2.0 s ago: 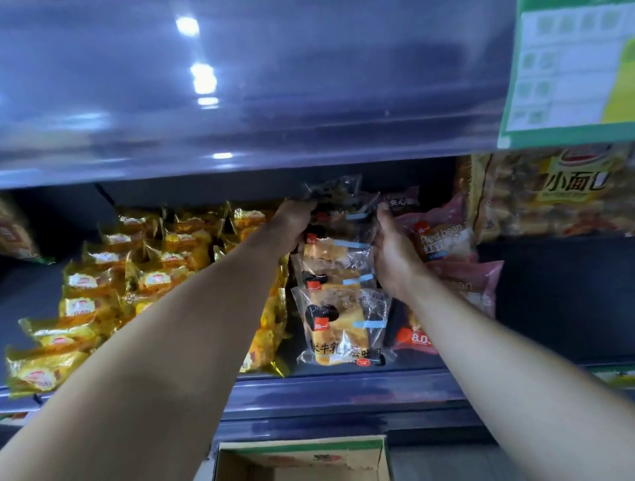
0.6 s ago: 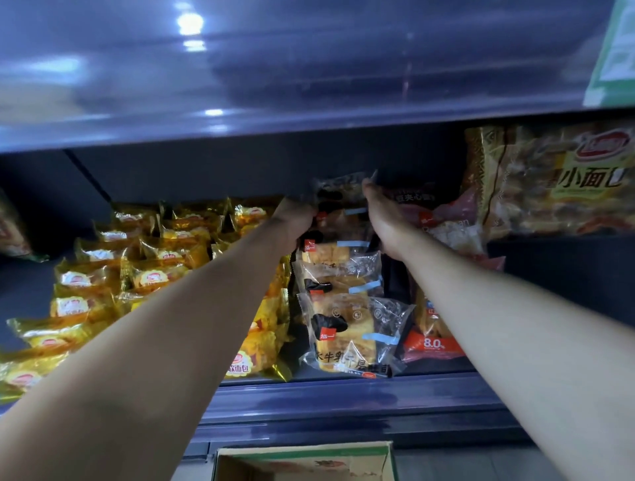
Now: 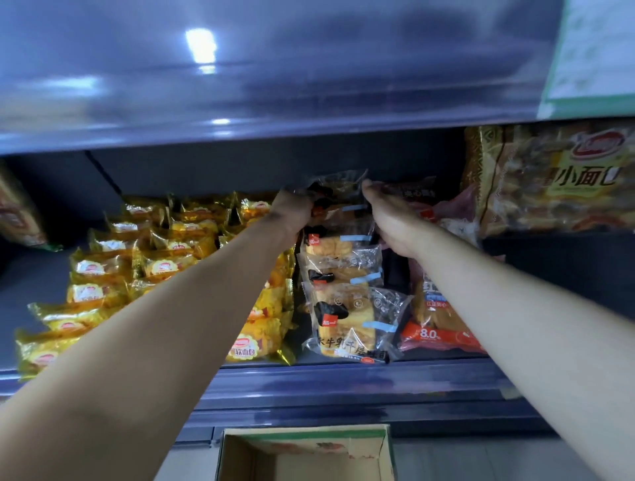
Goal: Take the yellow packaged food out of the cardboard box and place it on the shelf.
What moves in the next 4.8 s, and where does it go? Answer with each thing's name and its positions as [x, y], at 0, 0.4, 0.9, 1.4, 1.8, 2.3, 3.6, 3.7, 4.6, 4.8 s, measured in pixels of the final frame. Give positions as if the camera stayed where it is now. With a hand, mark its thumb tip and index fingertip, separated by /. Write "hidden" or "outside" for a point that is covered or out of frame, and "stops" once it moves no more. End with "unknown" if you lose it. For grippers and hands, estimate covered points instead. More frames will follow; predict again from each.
pink red bean bread pack: [444, 312] [444, 312] [444, 312] [472, 309] [458, 288] [460, 298] [434, 282] [434, 282] [435, 294] [446, 264]
pink red bean bread pack: [451, 220] [451, 220] [451, 220] [451, 220] [451, 220] [445, 221] [422, 212] [420, 211] [424, 206] [424, 206]
pink red bean bread pack: [412, 193] [412, 193] [412, 193] [412, 193] [412, 193] [412, 193] [432, 172] stops
clear-wrapped milk bread pack: [352, 322] [352, 322] [343, 329] [341, 314] stops
left hand: [311, 203]/[317, 192] [361, 277]/[330, 235] [324, 293]/[292, 241] [498, 321]/[431, 246] [492, 311]/[426, 273] [437, 193]/[404, 219] [422, 205]/[413, 202] [418, 203]/[409, 201] [455, 270]/[434, 257] [454, 256]/[420, 232]
right hand: [361, 173]/[357, 195] [408, 240]/[399, 257] [367, 308]/[377, 284] [482, 301]/[532, 283] [475, 272]/[467, 264] [457, 246]/[463, 247] [434, 207]/[430, 207] [431, 208]/[429, 207] [455, 255]/[457, 257] [461, 245]/[464, 235]

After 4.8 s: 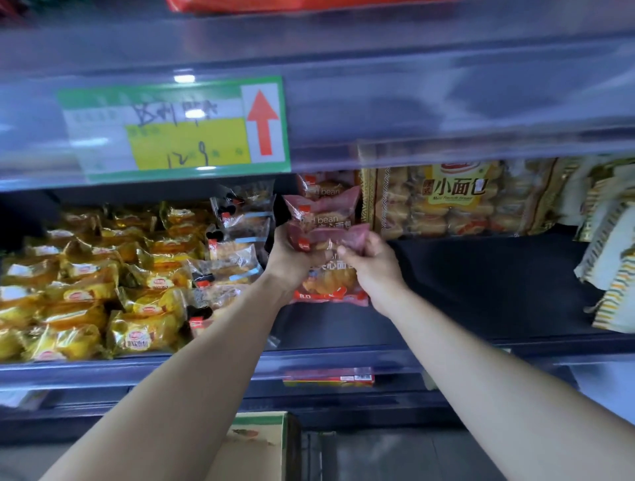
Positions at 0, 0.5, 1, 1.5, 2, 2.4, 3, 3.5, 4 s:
pink red bean bread pack: [329, 266] [326, 265] [320, 269] [316, 272] [323, 265] stops
clear-wrapped milk bread pack: [213, 305] [213, 305] [225, 320] [223, 316] [226, 319] [226, 319] hidden hidden hidden
pale yellow croissant pack: [620, 298] [620, 298] [620, 298] [620, 298] [620, 298] [620, 298] outside outside outside
pale yellow croissant pack: [601, 180] [601, 180] [601, 180] [601, 180] [601, 180] [601, 180] [601, 180] [601, 180] [629, 165]
left hand: [330, 259]/[304, 238] [330, 262]/[292, 239] [226, 317]/[173, 277] [216, 326]/[175, 284] [242, 277]/[227, 237] [403, 249]/[407, 228] outside/[595, 225] outside/[609, 201] outside/[620, 169]
right hand: [335, 249]/[343, 240] [338, 256]/[362, 233] [303, 274]/[309, 250] [239, 333]/[251, 285] [335, 269]/[342, 245] [486, 239]/[479, 226] outside outside outside

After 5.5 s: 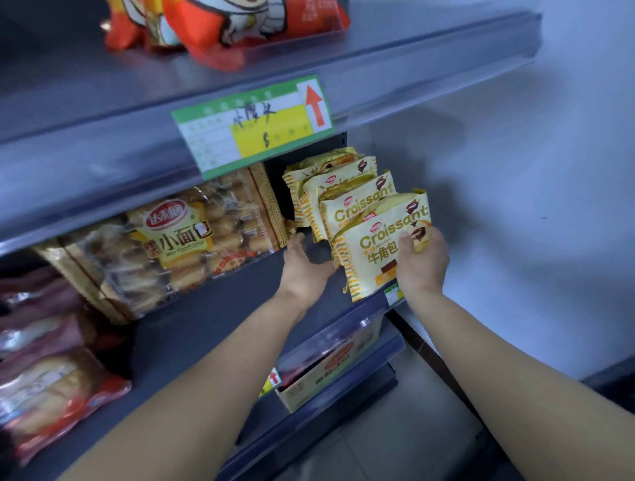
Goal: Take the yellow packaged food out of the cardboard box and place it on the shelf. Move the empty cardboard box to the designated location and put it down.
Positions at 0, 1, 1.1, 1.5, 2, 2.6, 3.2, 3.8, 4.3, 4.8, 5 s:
pink red bean bread pack: [55, 397] [46, 386] [48, 386] [73, 368] [72, 367] [72, 367] [72, 367] [72, 367] [72, 367] [72, 367] hidden
pale yellow croissant pack: [385, 245] [244, 455] [244, 455] hidden hidden hidden hidden hidden hidden hidden hidden
left hand: [336, 257]/[301, 229] outside outside outside outside outside outside outside outside unknown
right hand: [404, 231]/[417, 229] outside outside outside outside outside outside outside outside outside outside

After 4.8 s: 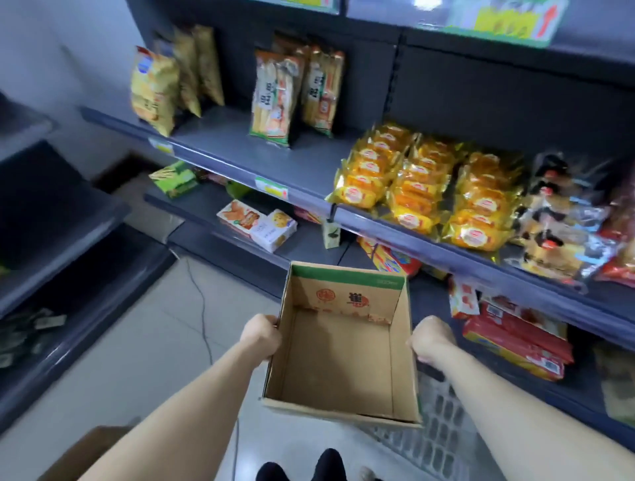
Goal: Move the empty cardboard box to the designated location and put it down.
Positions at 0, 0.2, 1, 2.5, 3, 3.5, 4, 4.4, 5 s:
green-trimmed cardboard box: [343, 345] [260, 325] outside outside outside outside outside stops
narrow plain cardboard box: [89, 451] [89, 451] [89, 451] [89, 451] [89, 451] [89, 451] [89, 451] [89, 451] outside
left hand: [268, 336]/[285, 333] [148, 352]/[174, 341] outside unknown
right hand: [415, 347]/[413, 347] [313, 300]/[314, 302] outside unknown

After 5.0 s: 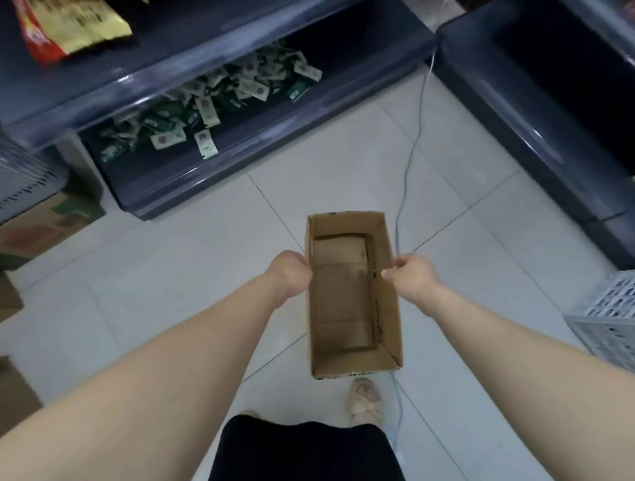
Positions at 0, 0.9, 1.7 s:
narrow plain cardboard box: [352, 293] [278, 289] [105, 357]
left hand: [302, 270]/[313, 273] [197, 322]/[204, 314] outside
right hand: [384, 271]/[392, 260] [312, 296]/[310, 300] [67, 367]/[72, 368]

